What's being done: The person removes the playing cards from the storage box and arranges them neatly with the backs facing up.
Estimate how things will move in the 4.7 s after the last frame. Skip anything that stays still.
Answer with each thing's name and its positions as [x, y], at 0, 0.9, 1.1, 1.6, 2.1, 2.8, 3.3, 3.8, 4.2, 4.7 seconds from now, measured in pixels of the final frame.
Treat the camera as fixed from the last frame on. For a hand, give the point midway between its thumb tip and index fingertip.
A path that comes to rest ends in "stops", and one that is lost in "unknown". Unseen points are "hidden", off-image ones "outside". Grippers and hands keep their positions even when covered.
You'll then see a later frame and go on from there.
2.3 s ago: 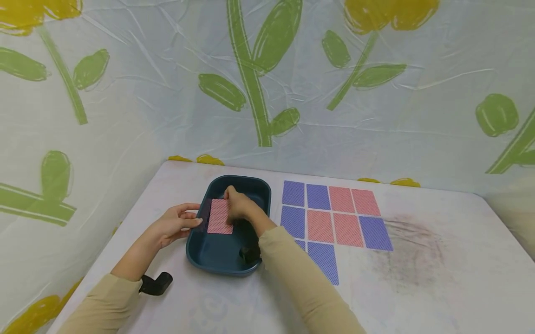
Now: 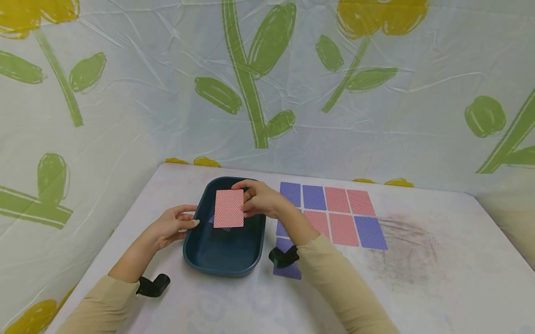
red-backed playing card: [229, 209] [258, 217] [268, 219] [289, 228] [304, 236] [330, 251] [346, 262] [349, 265] stops
right hand: [245, 199] [273, 207] [282, 209] [305, 219] [317, 225] [343, 240] [357, 248] [361, 257] stops

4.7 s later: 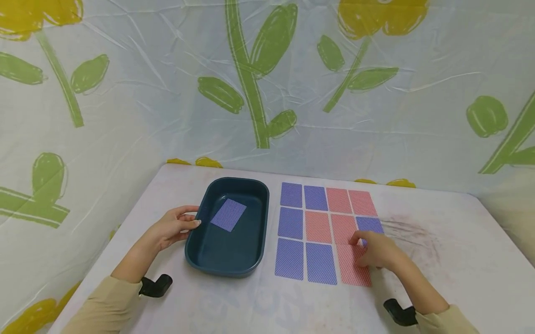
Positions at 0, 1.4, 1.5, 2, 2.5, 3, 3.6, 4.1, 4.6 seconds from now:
right hand: [362, 256] [342, 231] [335, 223] [303, 193] [278, 182] [258, 183] [246, 187] [243, 209] [240, 214]

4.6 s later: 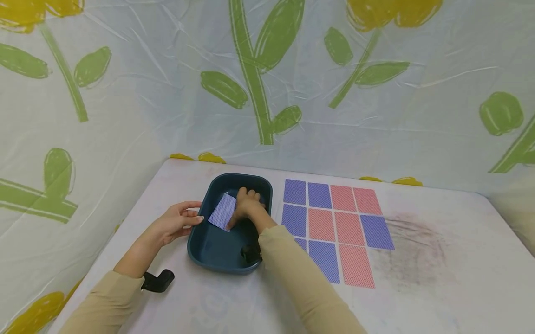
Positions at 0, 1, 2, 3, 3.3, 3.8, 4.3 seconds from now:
blue-backed playing card: [225, 212] [225, 207] [243, 205] [315, 220] [333, 226] [363, 240] hidden
right hand: [243, 211] [242, 197] [260, 192] [330, 205] [346, 211] [375, 223] unknown

